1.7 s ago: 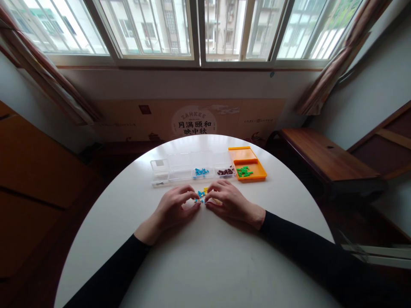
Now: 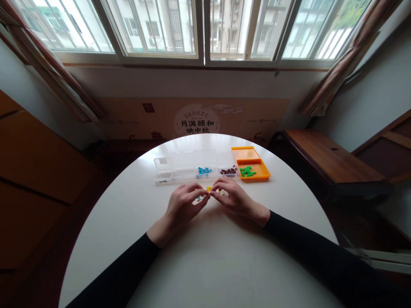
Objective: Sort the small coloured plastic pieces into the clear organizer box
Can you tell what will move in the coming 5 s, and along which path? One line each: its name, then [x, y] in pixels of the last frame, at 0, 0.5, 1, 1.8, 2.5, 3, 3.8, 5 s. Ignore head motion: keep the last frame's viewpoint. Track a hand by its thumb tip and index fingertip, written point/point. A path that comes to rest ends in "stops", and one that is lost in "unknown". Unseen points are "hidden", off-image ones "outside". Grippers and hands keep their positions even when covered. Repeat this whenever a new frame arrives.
small blue plastic piece: [209, 194] [209, 196] [207, 200] [205, 186] [207, 168] hidden hidden hidden
small blue plastic piece: hidden hidden hidden hidden [211, 194] [210, 193] [211, 193] [207, 169]
left hand: [208, 195]/[208, 195] [208, 197]/[208, 198] [206, 199]/[205, 200] [203, 186]/[203, 188] [206, 166]/[206, 170] [209, 188]/[209, 189] [210, 195]/[210, 195] [205, 169]/[206, 170]

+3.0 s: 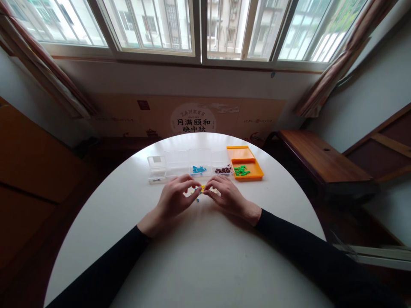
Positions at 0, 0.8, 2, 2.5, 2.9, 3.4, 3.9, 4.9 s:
small blue plastic piece: [202, 191] [202, 191] [199, 168] hidden hidden hidden hidden hidden
left hand: [200, 186]/[200, 188] [200, 192]/[201, 193] [197, 167]/[198, 169] [195, 173]/[195, 175] [191, 202]/[193, 200] [195, 202]/[194, 202] [196, 199]/[196, 201] [197, 196]/[199, 197]
right hand: [204, 191]/[205, 192] [204, 193]/[204, 193] [207, 194]/[207, 193] [206, 195]/[206, 194] [202, 201]/[198, 198] [200, 203]/[197, 202] [201, 201]/[202, 201] [203, 198]/[202, 196]

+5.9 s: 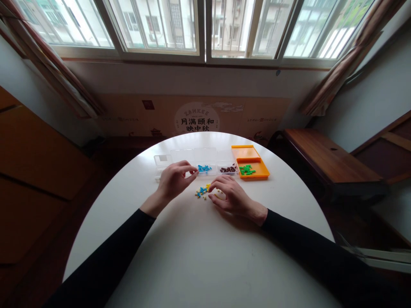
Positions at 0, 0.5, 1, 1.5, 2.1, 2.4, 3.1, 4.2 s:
left hand: [197, 171]/[197, 173] [200, 166]/[200, 168] [197, 197]/[198, 198] [198, 196]/[200, 196] [197, 194]/[199, 195] [200, 191]/[200, 194] [206, 196]/[204, 198] [204, 192]/[205, 194]

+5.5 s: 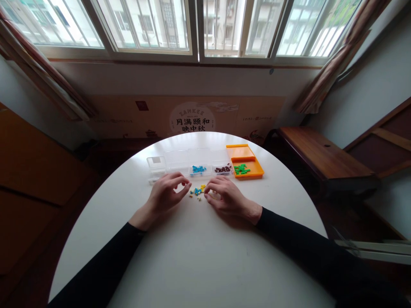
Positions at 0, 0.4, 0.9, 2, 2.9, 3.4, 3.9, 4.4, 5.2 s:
small blue plastic piece: hidden hidden [192, 194] [189, 193] [199, 194] [198, 194] [199, 195] [199, 195] [192, 175]
left hand: [189, 183]/[188, 187] [189, 191]/[188, 194] [191, 193]/[191, 195] [185, 194]/[188, 194] [199, 194]/[197, 199] [197, 195]/[197, 199] [196, 197]/[199, 195] [196, 196]/[198, 198] [191, 176]/[192, 178]

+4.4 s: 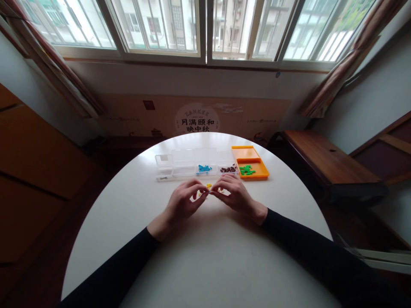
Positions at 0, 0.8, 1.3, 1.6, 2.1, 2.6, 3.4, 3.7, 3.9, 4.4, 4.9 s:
small blue plastic piece: [209, 191] [202, 172] [203, 167] hidden hidden hidden hidden hidden hidden hidden hidden
left hand: [207, 192]/[208, 194] [201, 173]/[202, 174] [203, 167]/[202, 169] [202, 187]/[202, 188] [200, 193]/[205, 193] [203, 191]/[204, 192] [203, 191]/[205, 193] [203, 191]/[204, 193] [203, 191]/[204, 192] [205, 189]/[206, 191] [207, 192]/[207, 192]
right hand: [210, 193]/[213, 193] [216, 186]/[216, 190] [216, 186]/[218, 190] [215, 190]/[214, 191] [214, 194]/[209, 191] stops

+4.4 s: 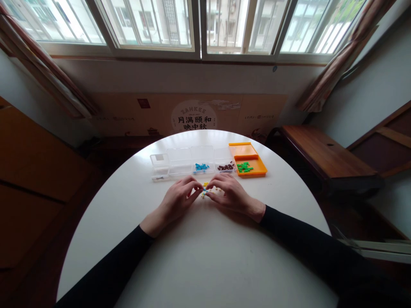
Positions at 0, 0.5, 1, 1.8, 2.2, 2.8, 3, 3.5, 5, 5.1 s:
small blue plastic piece: [204, 191] [206, 191] [205, 189] [201, 165] hidden hidden hidden hidden hidden hidden
small blue plastic piece: hidden hidden hidden hidden [206, 190] [206, 188] [207, 189] [208, 188] [201, 170] [201, 166]
left hand: [200, 189]/[202, 191] [203, 192]/[203, 192] [203, 189]/[202, 192] [201, 164]/[199, 167] [200, 187]/[200, 189] [206, 191]/[204, 189] [206, 192]/[205, 190] [207, 191]/[207, 191] [201, 171]/[200, 170] [201, 166]/[201, 166]

